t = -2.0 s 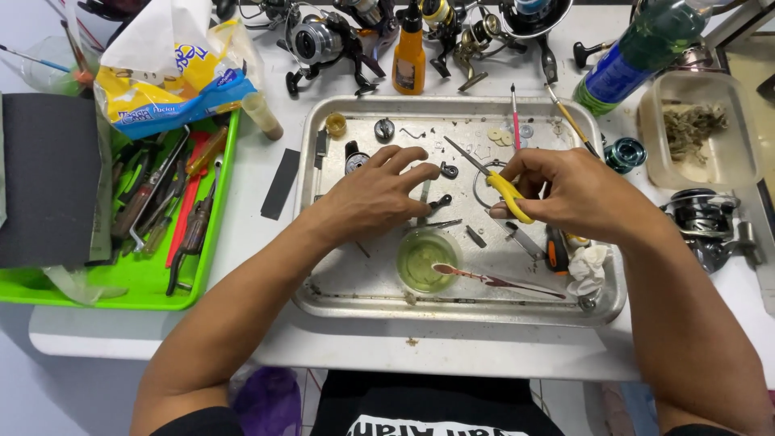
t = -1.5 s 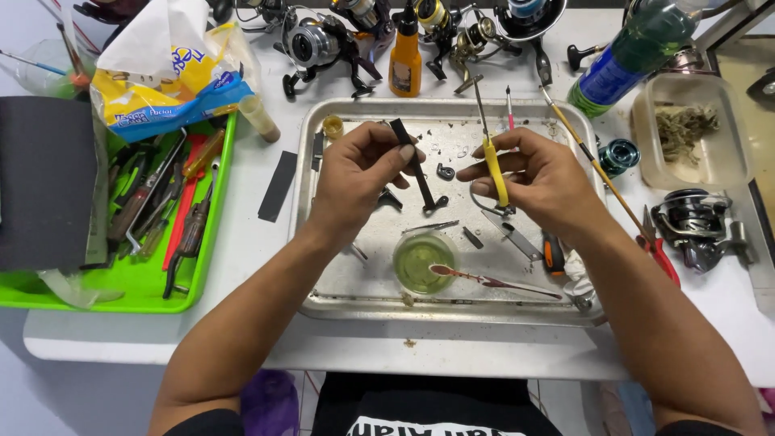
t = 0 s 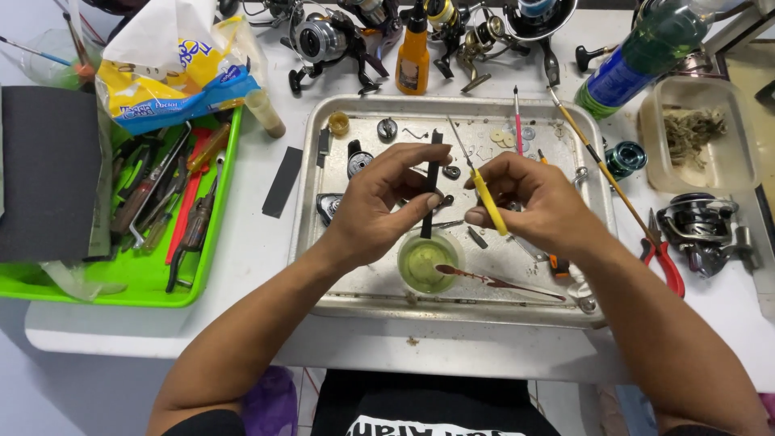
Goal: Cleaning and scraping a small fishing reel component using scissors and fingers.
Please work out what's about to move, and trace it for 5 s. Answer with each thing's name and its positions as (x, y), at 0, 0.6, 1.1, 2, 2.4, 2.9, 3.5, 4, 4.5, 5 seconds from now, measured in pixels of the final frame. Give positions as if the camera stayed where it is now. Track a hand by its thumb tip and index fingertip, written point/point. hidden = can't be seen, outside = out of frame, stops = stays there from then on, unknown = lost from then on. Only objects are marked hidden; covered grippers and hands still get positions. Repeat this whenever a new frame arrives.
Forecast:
yellow-handled scissors: (480, 183) (504, 210) (502, 213) (521, 149) (514, 150) (529, 197) (497, 221) (497, 219) (498, 218) (509, 193)
long black sandpaper strip: (432, 182) (438, 201) (441, 207) (471, 207) (464, 206) (438, 175) (445, 182) (446, 183) (444, 190) (387, 142)
left hand: (439, 195)/(447, 146) (442, 218)/(463, 161) (440, 224)/(470, 168) (458, 226)/(471, 178) (459, 225)/(475, 194) (442, 201)/(450, 152) (442, 209)/(455, 162) (441, 211)/(455, 162) (444, 211)/(462, 178) (393, 159)/(400, 117)
right hand: (466, 222)/(469, 184) (514, 247)/(511, 224) (515, 249)/(513, 232) (486, 188)/(508, 152) (484, 185)/(509, 156) (528, 232)/(520, 212) (511, 259)/(507, 242) (508, 258)/(507, 240) (509, 255)/(512, 243) (518, 224)/(514, 208)

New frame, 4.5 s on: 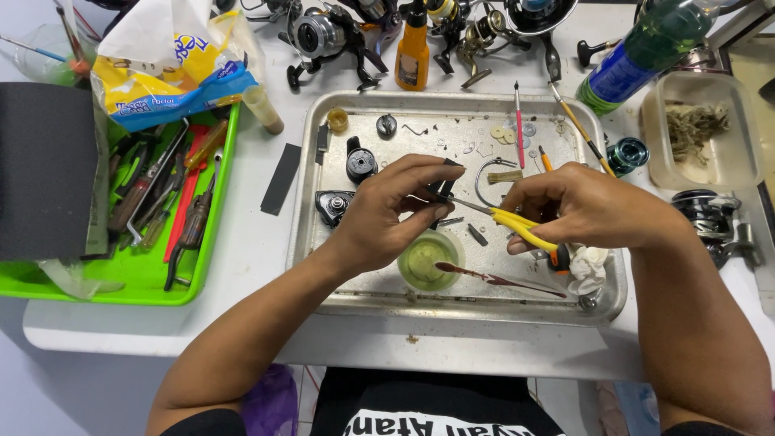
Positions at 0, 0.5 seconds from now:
yellow-handled scissors: (498, 214) (510, 189)
long black sandpaper strip: (443, 187) (385, 137)
left hand: (443, 208)/(462, 174) (392, 155)/(399, 112)
right hand: (509, 252)/(512, 239) (519, 220)/(515, 203)

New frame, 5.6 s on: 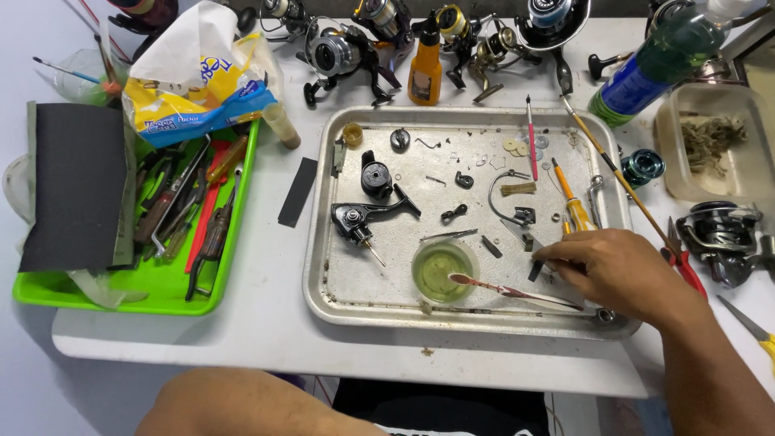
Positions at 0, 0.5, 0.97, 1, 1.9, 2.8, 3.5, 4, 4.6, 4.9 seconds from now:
black reel rotor: (375, 178) (375, 178) (374, 177) (374, 176) (360, 135) (375, 145) stops
right hand: (556, 268)/(537, 260) (554, 251)/(552, 233) (551, 204)/(551, 195) (550, 203)/(551, 196) (554, 204)/(554, 194) (553, 206)/(551, 194) (550, 208)/(543, 198) (529, 227)/(533, 215) (554, 194)/(561, 187) (570, 179)/(572, 179)

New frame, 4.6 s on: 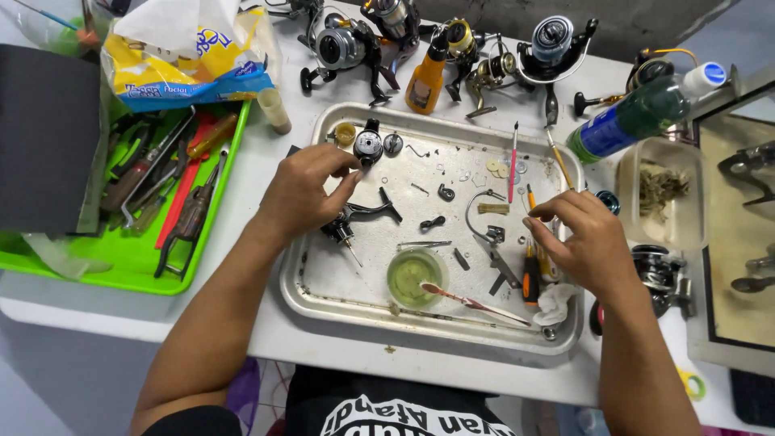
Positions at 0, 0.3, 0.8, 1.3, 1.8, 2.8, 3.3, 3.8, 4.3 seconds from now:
small metal pin: (419, 188) (419, 188) (419, 188) (419, 188) (418, 199) (415, 227) (409, 239) (391, 215) (387, 209)
left hand: (358, 177)/(358, 168) (319, 170)/(334, 180) (307, 183)/(342, 179) (358, 199)/(361, 190) (358, 195)/(361, 191) (408, 225)/(414, 224) (403, 234)/(404, 235) (384, 212)/(386, 213) (381, 206)/(381, 206)
right hand: (526, 222)/(533, 217) (543, 211)/(544, 211) (546, 209)/(548, 208) (512, 215)/(516, 212) (423, 197)/(427, 190) (422, 234)/(423, 229) (436, 254)/(434, 242) (398, 242)/(393, 243) (387, 243)/(384, 242)

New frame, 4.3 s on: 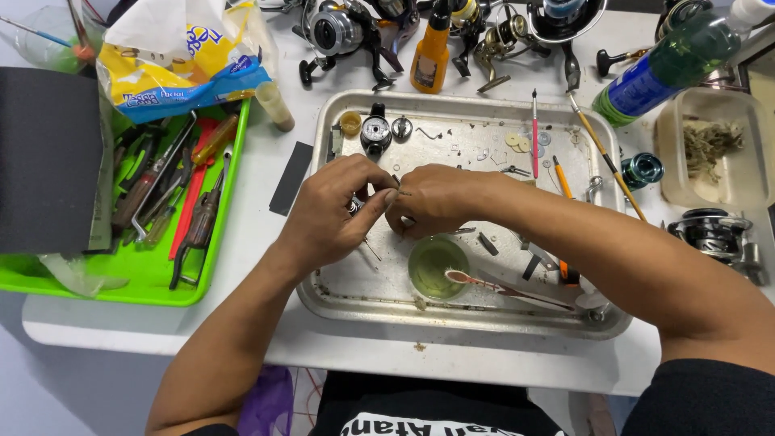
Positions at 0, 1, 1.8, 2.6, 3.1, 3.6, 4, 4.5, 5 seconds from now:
red and white toothbrush: (507, 291) (510, 294) (501, 277) (500, 286) (486, 284) (503, 284) (485, 284) (500, 284) (485, 283)
left hand: (396, 189)/(396, 189) (449, 265)/(427, 253) (439, 252)/(414, 259) (445, 263)/(432, 251) (447, 266)/(437, 251) (447, 268)/(438, 249) (443, 260)/(432, 247) (437, 258)/(429, 243) (441, 263)/(432, 252)
right hand: (407, 233)/(404, 232) (528, 314)/(530, 296) (517, 294)/(522, 287) (513, 302)/(504, 283) (494, 298)/(497, 291) (515, 301)/(508, 285) (492, 299)/(505, 300) (508, 299)/(520, 297) (495, 299)/(497, 291)

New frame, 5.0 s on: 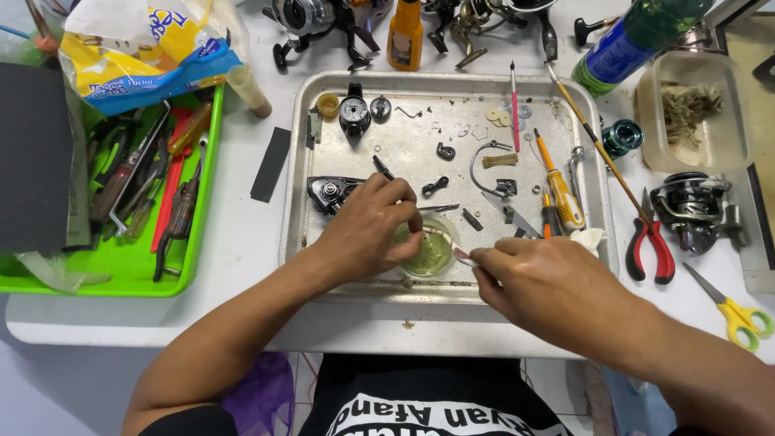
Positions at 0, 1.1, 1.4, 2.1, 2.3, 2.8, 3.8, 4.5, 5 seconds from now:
red and white toothbrush: (465, 256) (497, 244) (475, 251) (469, 257) (481, 248) (470, 254) (475, 255) (520, 240) (501, 257)
left hand: (422, 241)/(413, 230) (414, 229)/(419, 223) (414, 233)/(418, 230) (418, 233)/(427, 232) (419, 231)/(427, 237) (419, 232)/(422, 235) (420, 237)/(420, 234) (414, 225)/(409, 214) (404, 216)/(413, 206)
right hand: (475, 270)/(478, 263) (523, 262)/(510, 245) (490, 265)/(483, 251) (479, 267)/(488, 269) (494, 263)/(493, 255) (481, 267)/(488, 266) (482, 268)/(491, 268) (547, 259)/(537, 238) (521, 275)/(512, 258)

